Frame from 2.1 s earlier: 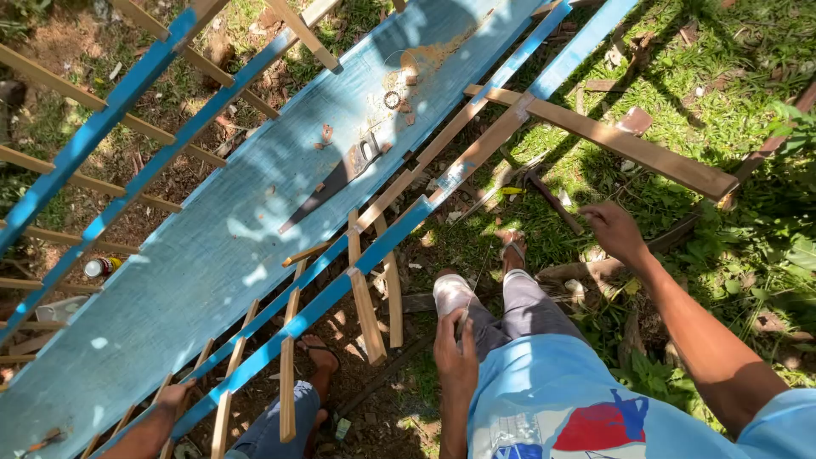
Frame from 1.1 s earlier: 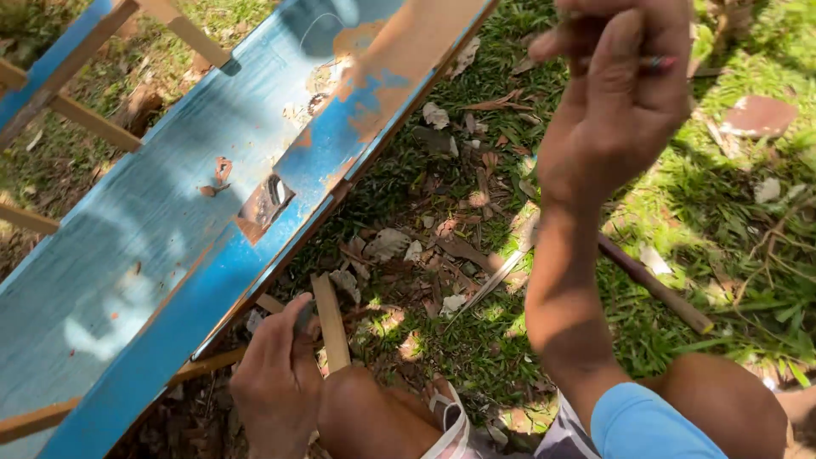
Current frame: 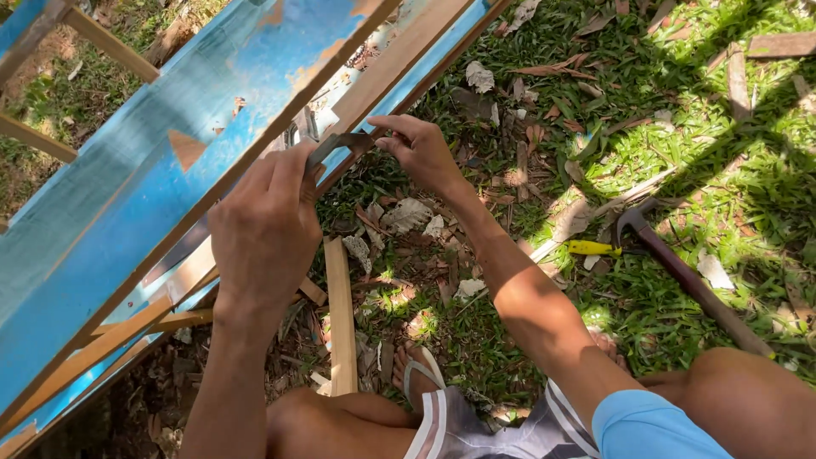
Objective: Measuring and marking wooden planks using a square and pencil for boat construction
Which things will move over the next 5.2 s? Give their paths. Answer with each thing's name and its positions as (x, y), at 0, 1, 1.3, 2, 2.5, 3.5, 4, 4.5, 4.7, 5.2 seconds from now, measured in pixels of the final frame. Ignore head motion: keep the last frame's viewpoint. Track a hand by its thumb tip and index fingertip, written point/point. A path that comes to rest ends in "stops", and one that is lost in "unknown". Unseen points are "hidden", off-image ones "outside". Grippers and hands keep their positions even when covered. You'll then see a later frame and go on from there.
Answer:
metal try square: (334, 143) (326, 151) (311, 154) (317, 155) (315, 141) (323, 122) (325, 123) (326, 128) stops
yellow pencil: hidden hidden hidden hidden hidden (409, 138) (392, 136) (380, 139) stops
left hand: (304, 169)/(307, 145) (291, 168)/(290, 161) (282, 172)/(276, 170) (280, 175)/(277, 167) (282, 154)/(276, 144) (295, 137)/(277, 135) (294, 132)/(275, 140) (299, 138)/(273, 151) (304, 136)/(277, 149) (298, 135)/(269, 153)
right hand: (379, 142)/(369, 115) (352, 142)/(346, 140) (353, 144)/(346, 145) (357, 141)/(346, 141) (357, 142)/(341, 133) (435, 124)/(391, 133) (377, 130)/(379, 120) (364, 137)/(367, 128) stops

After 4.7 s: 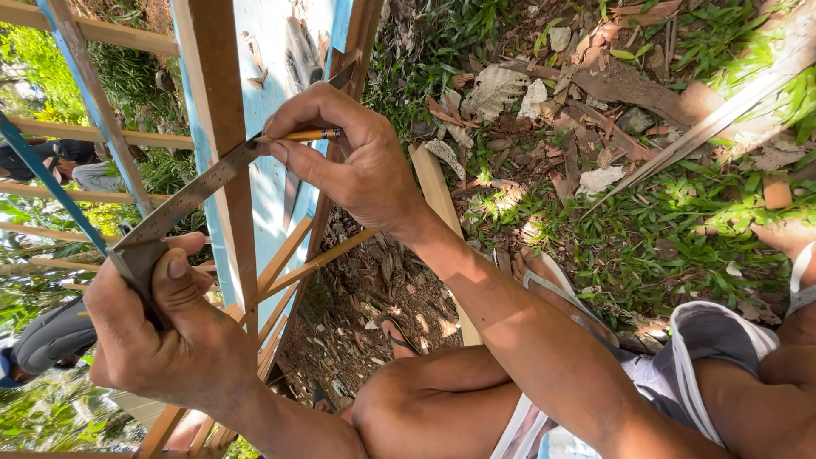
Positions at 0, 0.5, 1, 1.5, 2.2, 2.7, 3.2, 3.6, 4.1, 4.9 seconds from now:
yellow pencil: (303, 135) (303, 136) (299, 134) (300, 135) (300, 137) (299, 139) (307, 147) (296, 160) (283, 156) (281, 157)
right hand: (276, 145)/(272, 136) (273, 145)/(269, 138) (269, 145)/(269, 135) (270, 147)/(274, 143) (270, 149)/(270, 145) (269, 150)/(272, 144) (278, 159)/(283, 147) (275, 171)/(273, 162) (256, 168)/(256, 160) (249, 170)/(251, 164)

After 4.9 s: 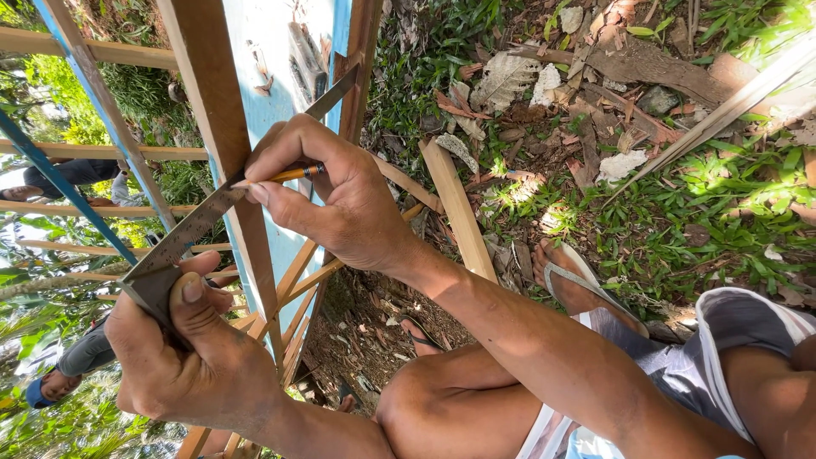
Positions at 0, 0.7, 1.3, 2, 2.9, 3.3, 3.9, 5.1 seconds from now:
metal try square: (219, 204) (220, 204) (219, 202) (219, 197) (277, 260) (291, 286) (305, 285) (345, 254)
yellow pencil: (286, 175) (286, 172) (286, 169) (285, 177) (413, 183) (408, 223) (411, 219) (422, 198)
left hand: (165, 272)/(186, 272) (170, 272)/(185, 267) (170, 271)/(188, 264) (164, 263)/(183, 263) (216, 351)/(227, 321) (244, 359)/(251, 327) (265, 345)/(276, 318) (313, 306)/(320, 289)
right hand: (255, 190)/(256, 183) (258, 184)/(257, 176) (257, 184)/(257, 176) (250, 199)/(248, 189) (344, 205)/(353, 195) (346, 247)/(356, 243) (355, 236)/(375, 247) (380, 214)/(388, 222)

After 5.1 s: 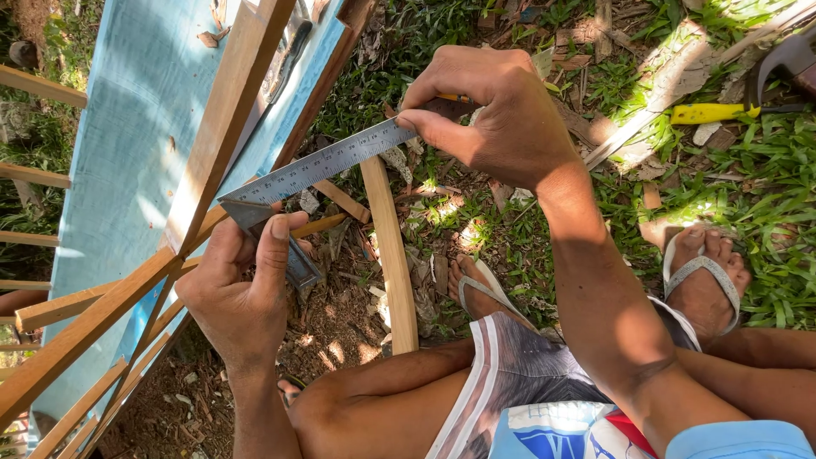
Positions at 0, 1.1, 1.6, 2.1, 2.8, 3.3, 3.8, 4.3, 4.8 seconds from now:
metal try square: (342, 156) (326, 149) (380, 96) (417, 36) outside outside (577, 37) (509, 123) (479, 164)
yellow pencil: (450, 98) (436, 96) hidden hidden (729, 6) (789, 27) (693, 53) (592, 105) (598, 82)
loose pale wooden plank: (396, 270) (396, 270) (396, 270) (396, 270) (442, 215) (478, 205) (479, 210) (467, 223) (467, 223)
left hand: (280, 218)/(285, 208) (263, 206)/(271, 194) (278, 218)/(267, 164) (449, 250)/(414, 241) (441, 244)/(451, 227) (492, 216)/(476, 186) (477, 230)/(472, 195) (459, 202)/(422, 171) (445, 205)/(458, 214)
right hand: (398, 112)/(407, 120) (389, 117)/(394, 120) (422, 99)/(431, 95) (506, 88)/(489, 37) outside/(675, 0) (714, 9)/(729, 5) (637, 59)/(646, 51) (563, 120)/(565, 118) (570, 91)/(567, 80)

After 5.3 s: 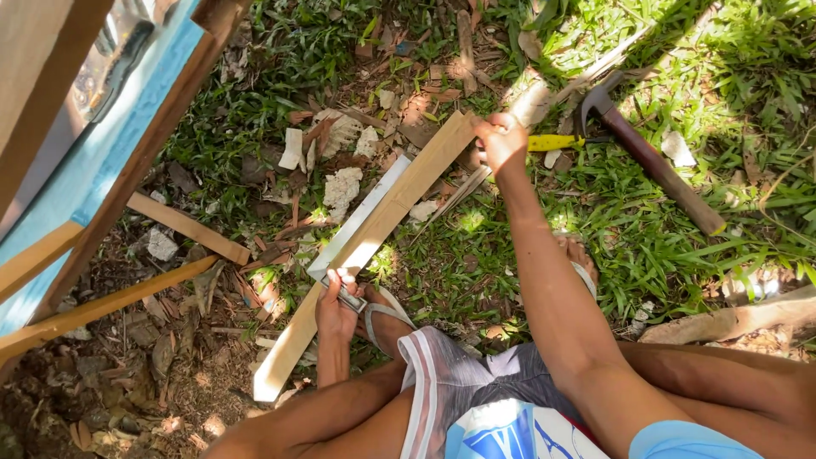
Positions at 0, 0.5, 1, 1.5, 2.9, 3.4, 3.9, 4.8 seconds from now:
metal try square: (353, 224) (296, 233) (338, 235) (397, 181) (397, 180) (398, 180) (401, 183) (384, 202)
loose pale wooden plank: (356, 255) (361, 246) (340, 257) (345, 246) (344, 240) stops
left hand: (330, 268)/(343, 267) (292, 302)/(305, 296) (308, 294)/(323, 292) (359, 226)/(376, 226) (371, 226)/(385, 231) stops
right hand: (470, 117)/(487, 118) (472, 139)/(482, 118) (439, 109)/(457, 117) (469, 122)/(471, 120) (458, 123)/(461, 112) (457, 125)/(459, 113) (459, 126)/(460, 117) (368, 193)/(368, 195)

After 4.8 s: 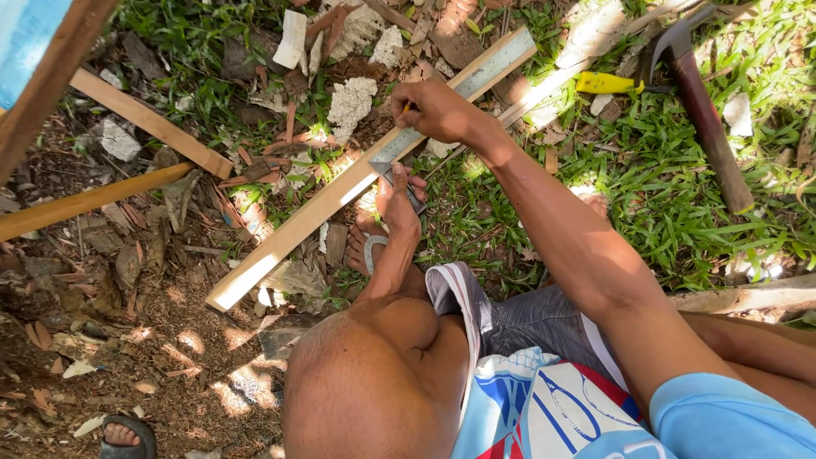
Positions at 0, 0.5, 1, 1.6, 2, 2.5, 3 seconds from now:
yellow pencil: (407, 110) (404, 114) (402, 111) (421, 99) (417, 102) (415, 101) hidden
loose pale wooden plank: (363, 173) (365, 173) (363, 171) (361, 174) (362, 176) (360, 173) (347, 182)
left hand: (396, 165)/(410, 170) (398, 165)/(408, 172) (395, 165)/(410, 170) (395, 167)/(406, 174) (394, 167)/(406, 173) (392, 165)/(407, 170) (380, 177)/(394, 185)
right hand: (399, 123)/(400, 125) (412, 119)/(403, 123) (408, 122)/(403, 125) (417, 108)/(415, 113) (418, 108)/(415, 112) (414, 104)/(414, 112) (500, 3)/outside

